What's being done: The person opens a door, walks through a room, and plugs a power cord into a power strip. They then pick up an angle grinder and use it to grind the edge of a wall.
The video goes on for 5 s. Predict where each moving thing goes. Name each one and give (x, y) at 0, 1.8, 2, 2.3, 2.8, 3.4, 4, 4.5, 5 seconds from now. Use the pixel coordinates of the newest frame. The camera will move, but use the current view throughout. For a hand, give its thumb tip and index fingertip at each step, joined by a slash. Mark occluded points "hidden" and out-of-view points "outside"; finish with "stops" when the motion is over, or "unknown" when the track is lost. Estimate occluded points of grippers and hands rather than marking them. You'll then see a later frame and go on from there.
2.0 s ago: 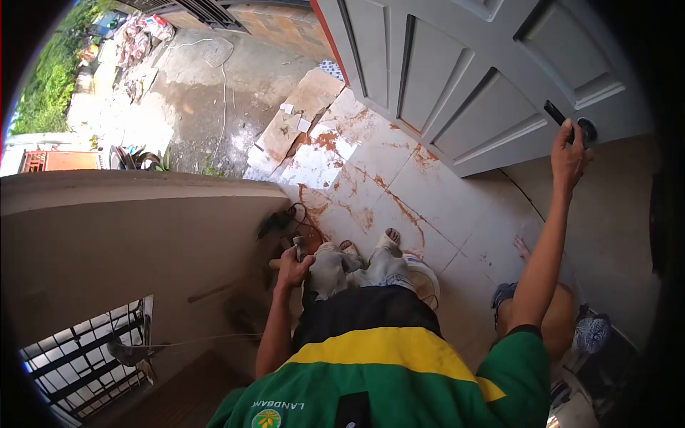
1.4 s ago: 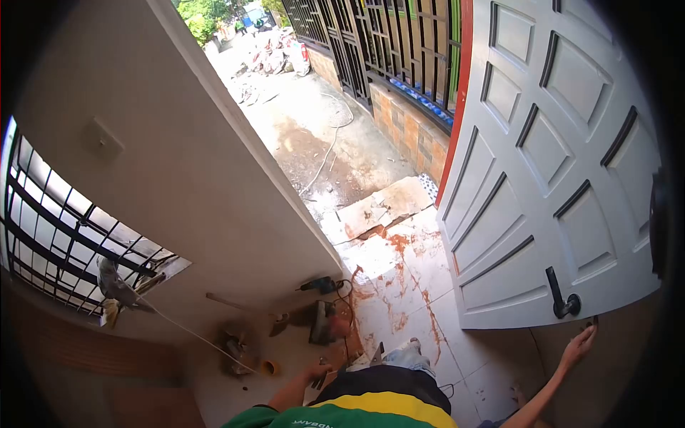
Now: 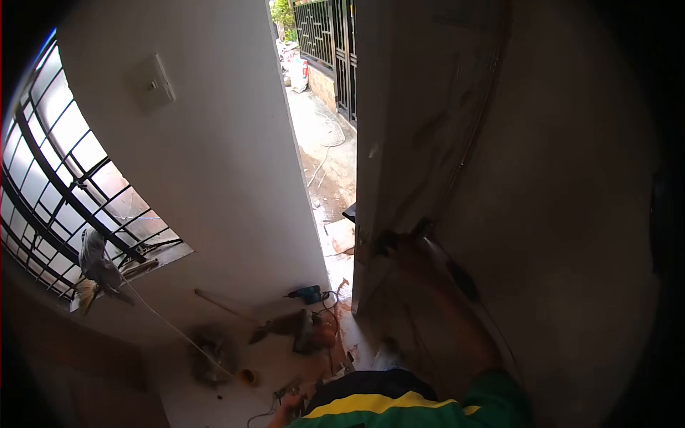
grey paneled door: (423, 139) hidden (388, 52) (385, 115) (387, 144) (380, 150) (380, 153) (391, 167) (394, 174)
wooden-handled claw hammer: (285, 397) hidden hidden (304, 403) (321, 410) (324, 427) (297, 407) (298, 415) (300, 420)

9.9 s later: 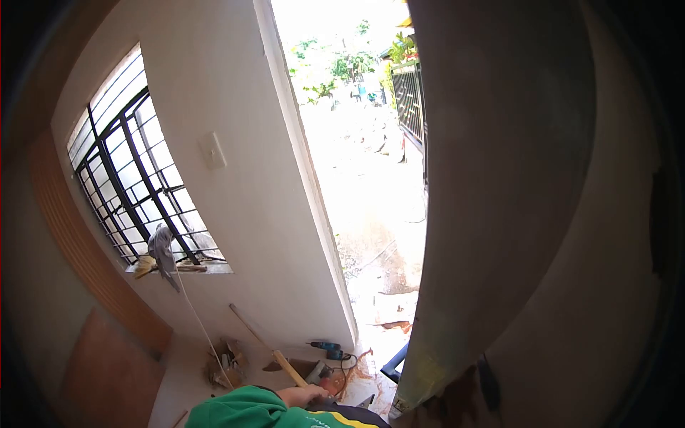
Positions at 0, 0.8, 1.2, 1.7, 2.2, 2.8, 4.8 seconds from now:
grey paneled door: (492, 182) (462, 274) (472, 297) (465, 319) stops
wooden-handled claw hammer: hidden hidden (342, 394) outside outside outside hidden
right hand: (419, 390)/(430, 383) outside outside outside outside outside (217, 226)/(164, 55)

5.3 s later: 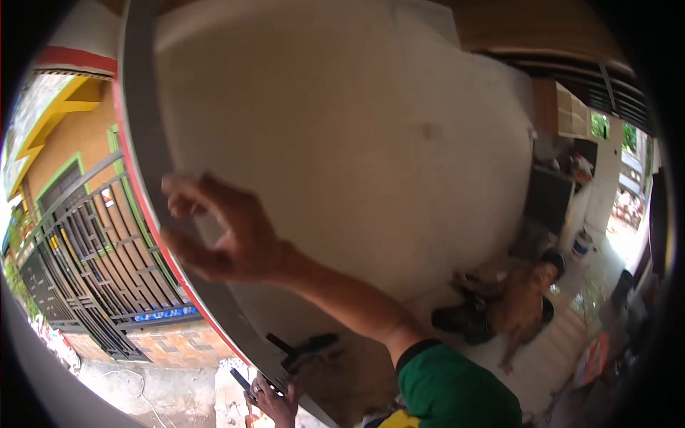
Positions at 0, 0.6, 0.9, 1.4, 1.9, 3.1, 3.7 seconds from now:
grey paneled door: (182, 230) (191, 296) (184, 296) (180, 300) (117, 266) (194, 312) (75, 251)
left hand: (291, 383)/(260, 375) (263, 395)/(236, 388) (251, 402)/(231, 395) (243, 406)/(222, 398) (204, 398)/(181, 389) (38, 230)/(29, 217) unknown
right hand: (171, 241)/(173, 184) (255, 378)/(259, 376) (248, 385)/(255, 384) (240, 389)/(246, 388) (256, 399)/(249, 394) (206, 421)/(206, 409) (174, 420)/(172, 412)

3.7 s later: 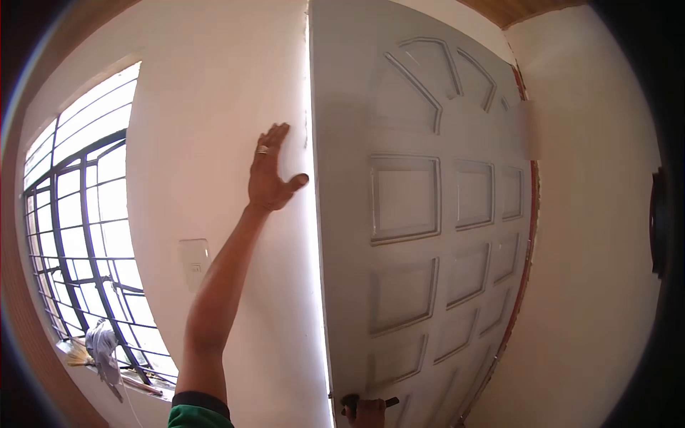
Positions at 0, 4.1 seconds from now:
grey paneled door: (423, 225) (385, 402)
left hand: (314, 178)/(285, 125) outside

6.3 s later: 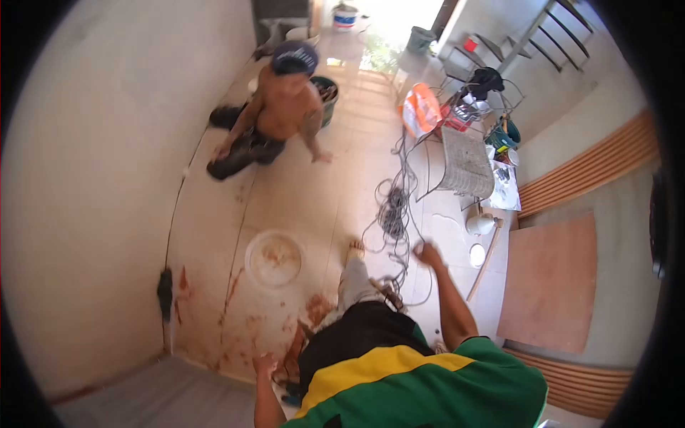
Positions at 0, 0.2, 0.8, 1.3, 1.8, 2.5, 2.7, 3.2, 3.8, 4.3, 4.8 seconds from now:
black power cord with plug: hidden hidden hidden hidden (368, 18) (368, 18) (368, 18) (368, 18) (368, 18) (367, 18) (373, 3)
left hand: (271, 353)/(272, 356) (273, 320)/(273, 321) (347, 141)/(340, 144) (355, 78)/(348, 81) (365, 31)/(360, 33) (377, 10)/(376, 13) (379, 1)/(378, 3) outside (364, 8)/(364, 9) (362, 13)/(363, 18) (366, 4)/(369, 6)
right hand: (409, 252)/(419, 246) (415, 298)/(420, 302) (415, 157)/(418, 162) (416, 128)/(417, 135) (418, 47)/(419, 51) (397, 7)/(399, 11) outside/(404, 4) outside (374, 12)/(375, 14) (368, 18)/(369, 20) (373, 4)/(374, 5)

